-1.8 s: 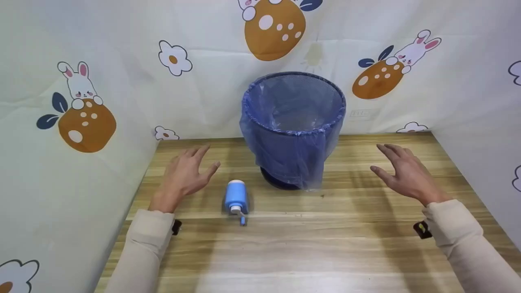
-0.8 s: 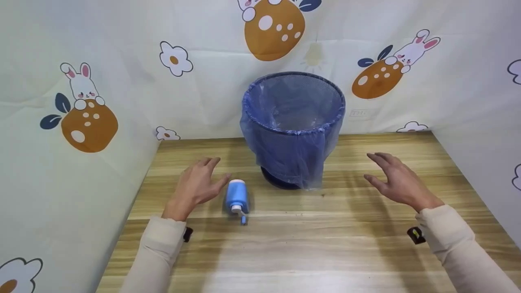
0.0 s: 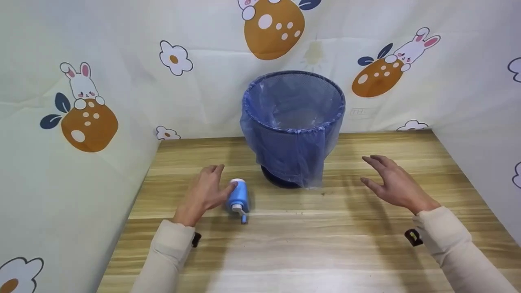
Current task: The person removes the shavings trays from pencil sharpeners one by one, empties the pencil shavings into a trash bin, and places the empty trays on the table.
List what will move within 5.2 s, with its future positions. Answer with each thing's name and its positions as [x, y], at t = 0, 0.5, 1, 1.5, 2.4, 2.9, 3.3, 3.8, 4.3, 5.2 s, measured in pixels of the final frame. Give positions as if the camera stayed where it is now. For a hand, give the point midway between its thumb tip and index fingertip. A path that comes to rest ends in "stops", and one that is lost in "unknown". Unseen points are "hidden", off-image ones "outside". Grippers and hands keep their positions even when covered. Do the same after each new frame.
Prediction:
blue hand-crank pencil sharpener: [238, 196] [238, 196] [238, 196] [240, 195] [242, 195] [243, 194] [244, 194] [245, 195] [250, 194] [263, 195]
left hand: [226, 177] [233, 181] [235, 185] [239, 190] [241, 190] [241, 189] [242, 188] [245, 190] [251, 187] [267, 190]
right hand: [360, 170] [357, 173] [351, 177] [347, 180] [345, 183] [345, 184] stops

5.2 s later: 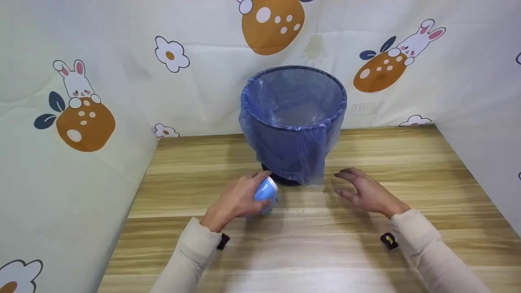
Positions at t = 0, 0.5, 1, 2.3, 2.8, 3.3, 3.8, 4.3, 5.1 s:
blue hand-crank pencil sharpener: [264, 194] [270, 196] [276, 196] [284, 200] [284, 200] [284, 205] [286, 207] [287, 211] [287, 211]
left hand: [267, 188] [274, 191] [279, 192] [289, 198] [291, 199] [291, 203] [292, 205] [293, 209] [293, 210]
right hand: [333, 185] [324, 189] [316, 191] [292, 205] [289, 206] [289, 209] [291, 212] [292, 216] [292, 216]

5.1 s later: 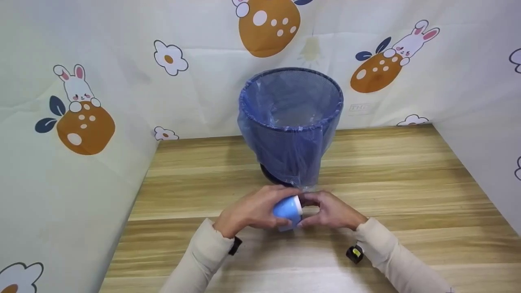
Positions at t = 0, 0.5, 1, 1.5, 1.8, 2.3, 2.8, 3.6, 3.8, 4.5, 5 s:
blue hand-crank pencil sharpener: [286, 212] [285, 213] [284, 215] [283, 216] [282, 215] [278, 214] [277, 212] [268, 211] [265, 211] [256, 211] [250, 209]
clear plastic shavings tray: hidden hidden hidden [296, 217] [296, 216] [296, 215] [296, 212] [297, 210] [300, 209] [309, 205] [319, 202]
left hand: [292, 210] [293, 211] [291, 213] [290, 214] [289, 214] [286, 213] [284, 211] [274, 209] [271, 209] [261, 208] [255, 206]
right hand: [291, 216] [290, 218] [290, 220] [290, 218] [291, 217] [293, 214] [297, 212] [301, 210] [303, 210] [312, 206] [322, 202]

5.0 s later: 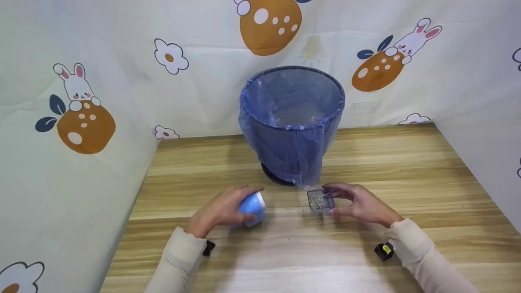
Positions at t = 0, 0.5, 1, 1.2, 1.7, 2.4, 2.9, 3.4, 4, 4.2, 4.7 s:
blue hand-crank pencil sharpener: [251, 208] [248, 206] [245, 205] [244, 204] [243, 203] stops
clear plastic shavings tray: [320, 201] [329, 197] [334, 195] [339, 192] [347, 188] [361, 179] [365, 176] [368, 170] [367, 167] stops
left hand: [256, 205] [252, 203] [249, 202] [248, 201] [247, 201] [246, 199] [246, 199] [245, 198] [242, 190] [240, 186] [241, 178]
right hand: [323, 202] [332, 199] [338, 197] [342, 195] [350, 191] [363, 182] [367, 179] [370, 174] [371, 169] stops

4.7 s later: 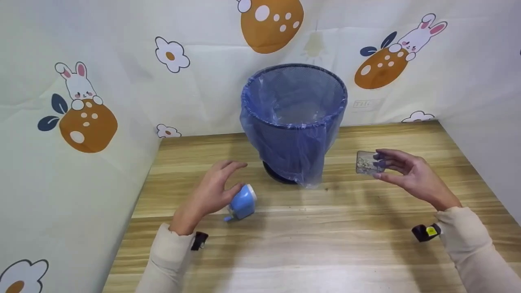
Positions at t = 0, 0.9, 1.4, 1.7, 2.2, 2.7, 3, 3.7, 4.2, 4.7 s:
clear plastic shavings tray: [370, 163] [376, 152] [378, 153] [378, 151] [378, 149] [380, 141] [379, 136] [359, 116] [337, 108] [320, 103]
left hand: [242, 177] [250, 159] [258, 149] [265, 143] [275, 139] stops
right hand: [373, 165] [379, 155] [381, 156] [381, 155] [383, 152] [384, 145] [383, 138] [362, 119] [340, 110] [324, 104]

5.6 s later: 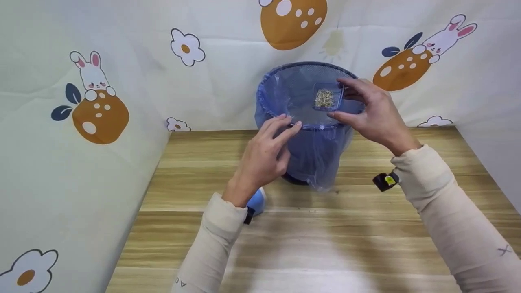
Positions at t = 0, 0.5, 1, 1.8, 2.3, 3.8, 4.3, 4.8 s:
clear plastic shavings tray: [328, 97] [324, 94] [321, 93] stops
right hand: [330, 100] [325, 97] [323, 95] [325, 94] [325, 94] [324, 92] [322, 91] [320, 91]

